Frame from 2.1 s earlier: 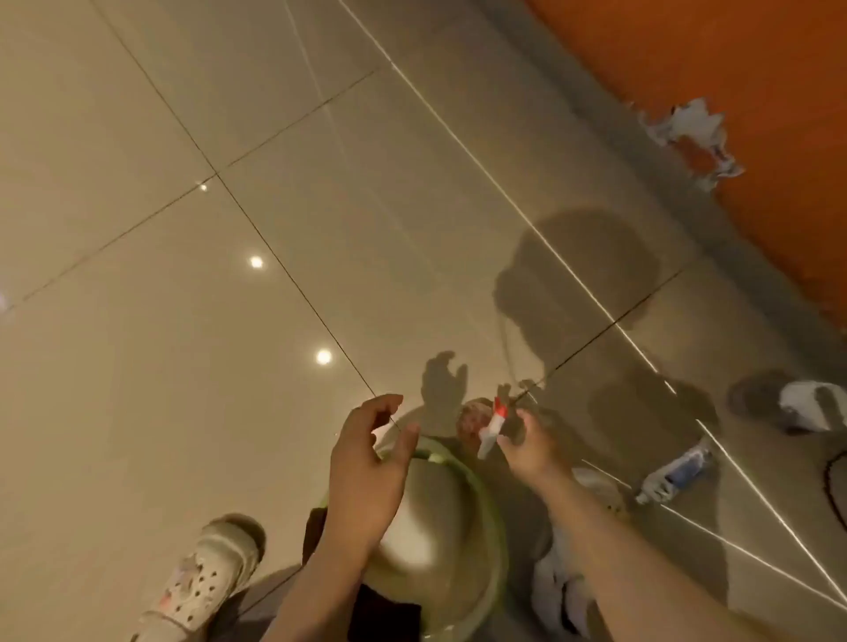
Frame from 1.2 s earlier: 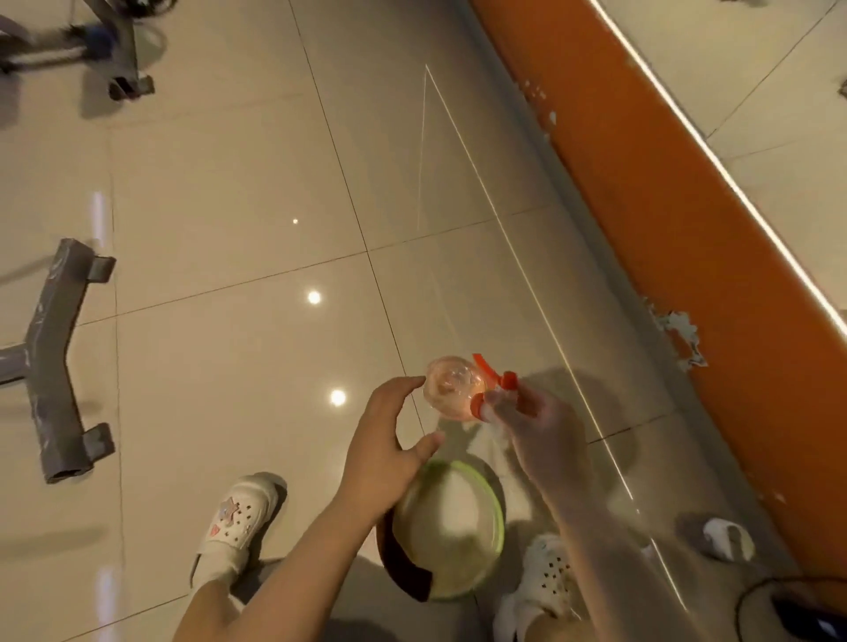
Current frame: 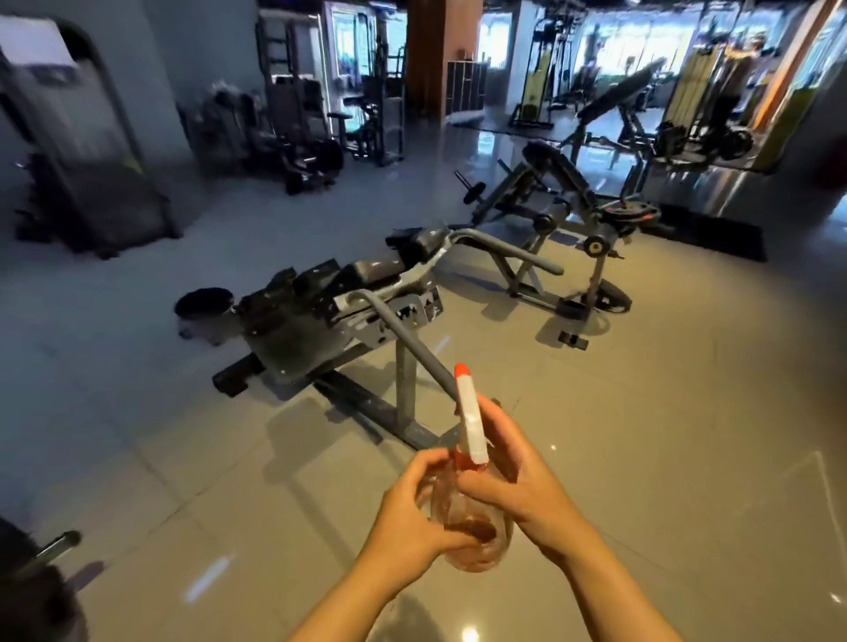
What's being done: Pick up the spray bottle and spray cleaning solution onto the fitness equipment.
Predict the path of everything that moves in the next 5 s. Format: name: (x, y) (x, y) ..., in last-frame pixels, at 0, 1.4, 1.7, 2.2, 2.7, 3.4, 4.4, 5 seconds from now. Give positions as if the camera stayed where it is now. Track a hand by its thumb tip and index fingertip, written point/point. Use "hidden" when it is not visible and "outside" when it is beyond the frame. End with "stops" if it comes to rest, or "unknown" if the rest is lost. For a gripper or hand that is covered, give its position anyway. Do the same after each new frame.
clear pink spray bottle with white and orange trigger: (471, 492) (345, 352) (315, 329) (309, 316) (477, 297) (473, 237) (541, 319) (559, 348)
left hand: (485, 541)/(462, 462) (367, 368)/(341, 346) (322, 332)/(305, 325) (328, 318)/(300, 314) (510, 295)/(470, 288) (500, 234)/(464, 229) (555, 310)/(530, 325) (576, 330)/(551, 361)
right hand: (446, 473)/(458, 393) (320, 320)/(327, 309) (287, 302)/(300, 292) (282, 286)/(289, 275) (456, 277)/(449, 278) (458, 214)/(453, 214) (525, 315)/(520, 313) (543, 348)/(534, 353)

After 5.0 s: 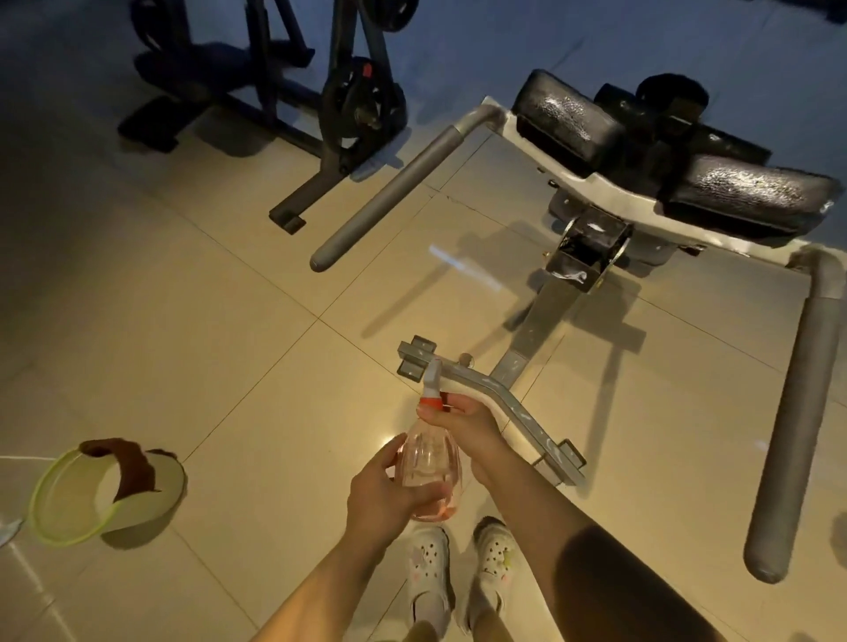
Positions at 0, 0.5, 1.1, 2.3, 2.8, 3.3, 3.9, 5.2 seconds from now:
clear pink spray bottle with white and orange trigger: (430, 453) (435, 467) (502, 557) outside outside outside outside (749, 302)
left hand: (452, 489)/(409, 431) (454, 505)/(421, 451) (520, 612)/(494, 533) outside outside outside outside (769, 290)/(737, 312)
right hand: (417, 411)/(423, 402) (427, 428)/(430, 421) (498, 496)/(502, 492) outside outside outside outside (752, 312)/(722, 298)

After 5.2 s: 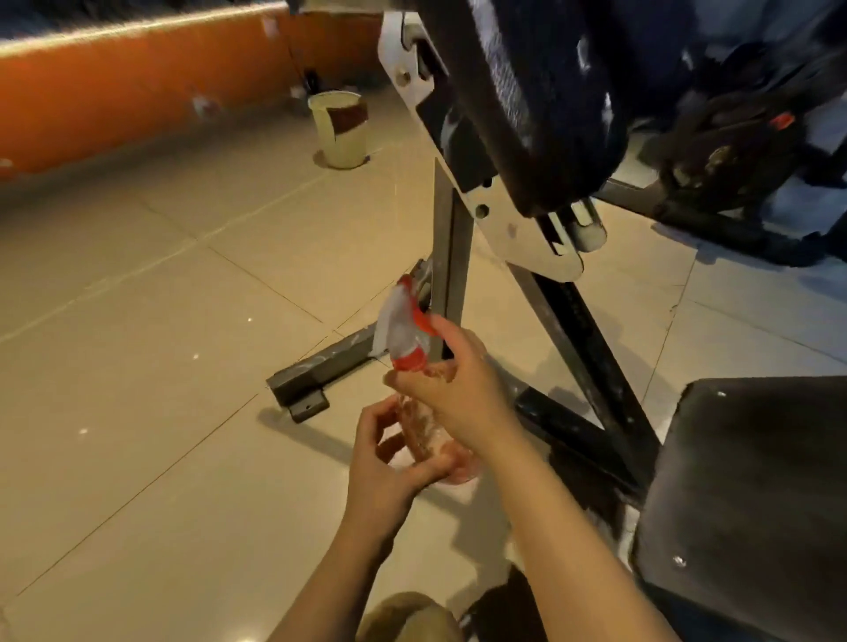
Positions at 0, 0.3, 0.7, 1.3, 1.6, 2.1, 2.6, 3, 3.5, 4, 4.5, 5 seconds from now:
clear pink spray bottle with white and orange trigger: (426, 404) (442, 416) (486, 464) (511, 501) (469, 490) (496, 492) (591, 528) (591, 532) (597, 523) (648, 483) (625, 526) (580, 469)
left hand: (462, 463)/(411, 398) (471, 468)/(426, 404) (508, 519)/(472, 442) (530, 557)/(501, 474) (488, 525)/(449, 470) (511, 537)/(482, 463) (601, 564)/(599, 493) (594, 559)/(594, 487) (595, 554)/(605, 483) (644, 553)/(645, 447) (612, 591)/(640, 482) (593, 513)/(573, 429)
right hand: (389, 368)/(418, 309) (416, 380)/(439, 350) (475, 421)/(506, 380) (508, 447)/(525, 434) (460, 440)/(467, 432) (494, 444)/(510, 435) (606, 473)/(621, 481) (612, 481)/(630, 488) (617, 469)/(662, 483) (654, 425)/(713, 433) (652, 461)/(726, 489) (594, 416)/(637, 403)

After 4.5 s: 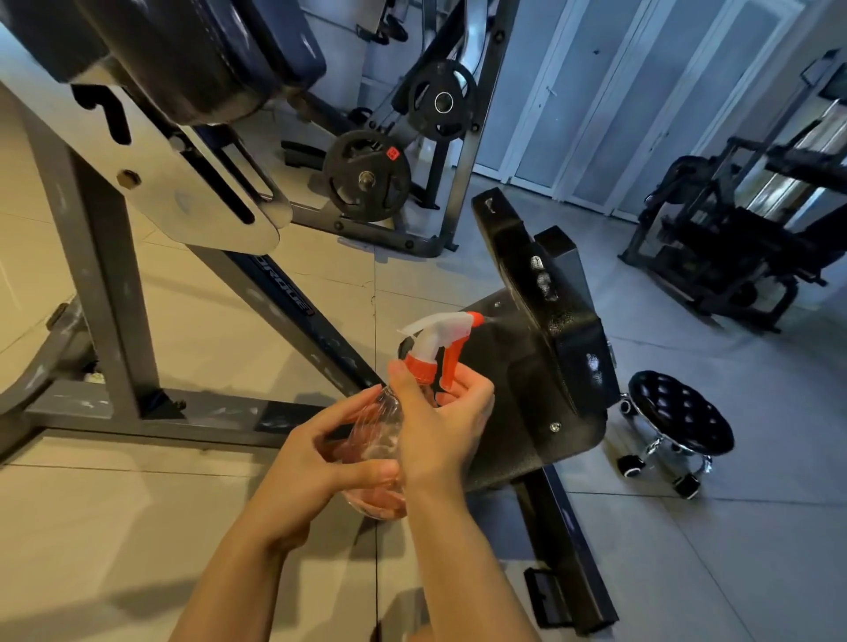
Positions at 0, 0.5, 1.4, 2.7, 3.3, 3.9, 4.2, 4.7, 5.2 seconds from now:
clear pink spray bottle with white and orange trigger: (390, 430) (338, 414) (394, 398) outside outside outside outside (780, 129) (678, 95)
left hand: (399, 490)/(389, 388) (363, 447)/(319, 379) (439, 437)/(354, 385) outside outside outside outside (798, 122)/(773, 122) (693, 95)/(674, 88)
right hand: (390, 359)/(444, 359) (333, 352)/(366, 335) (375, 339)/(385, 325) outside outside outside outside (760, 105)/(724, 124) (665, 74)/(633, 80)

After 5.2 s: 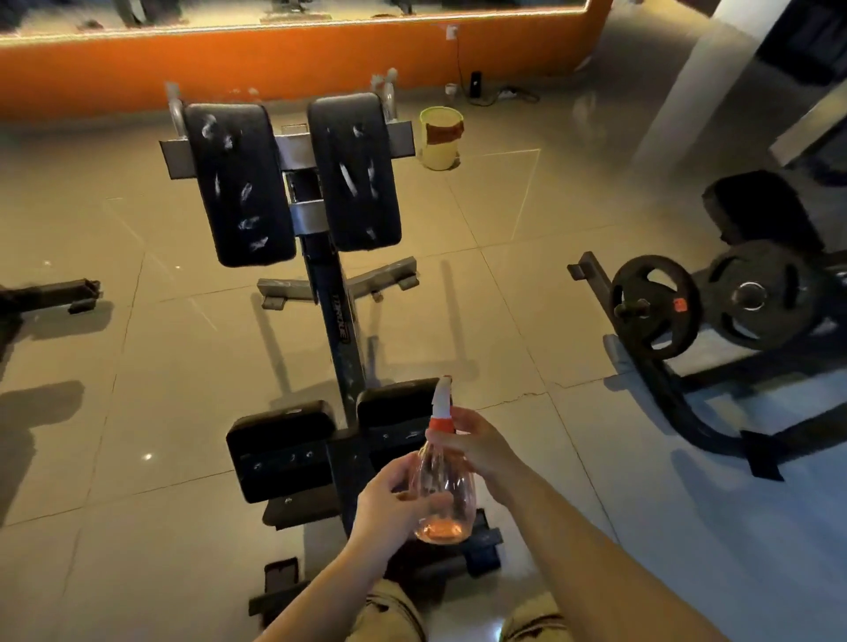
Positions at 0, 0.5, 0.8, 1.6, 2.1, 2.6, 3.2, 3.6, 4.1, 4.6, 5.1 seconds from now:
clear pink spray bottle with white and orange trigger: (443, 477) (603, 566) (617, 636) (575, 427) (510, 236) (443, 187) (436, 225) (466, 233) (431, 340) (442, 358) (446, 360)
left hand: (452, 499)/(430, 460) (635, 569)/(590, 561) (646, 635)/(597, 640) (600, 428)/(554, 429) (532, 243)/(494, 238) (471, 170)/(423, 194) (455, 217)/(423, 235) (471, 220)/(460, 242) (435, 330)/(427, 345) (443, 359)/(445, 366) (447, 359)/(449, 367)
right hand: (421, 435)/(435, 413) (559, 553)/(550, 537) (566, 635)/(555, 613) (548, 414)/(515, 408) (486, 218)/(465, 221) (411, 184)/(399, 169) (421, 222)/(390, 227) (447, 244)/(434, 245) (419, 349)/(409, 354) (439, 364)/(437, 370) (440, 365)/(441, 376)

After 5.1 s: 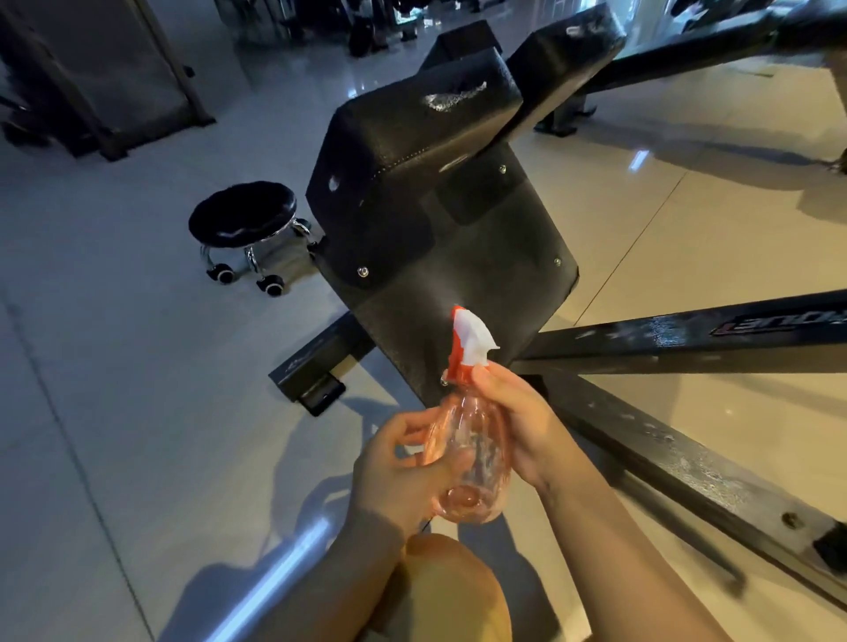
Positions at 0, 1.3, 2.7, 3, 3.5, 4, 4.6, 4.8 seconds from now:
clear pink spray bottle with white and orange trigger: (467, 434) (604, 491) outside hidden hidden outside outside outside
left hand: (470, 439)/(443, 411) (634, 530)/(591, 468) outside outside outside outside outside outside
right hand: (461, 373)/(446, 377) (616, 427)/(616, 436) outside unknown

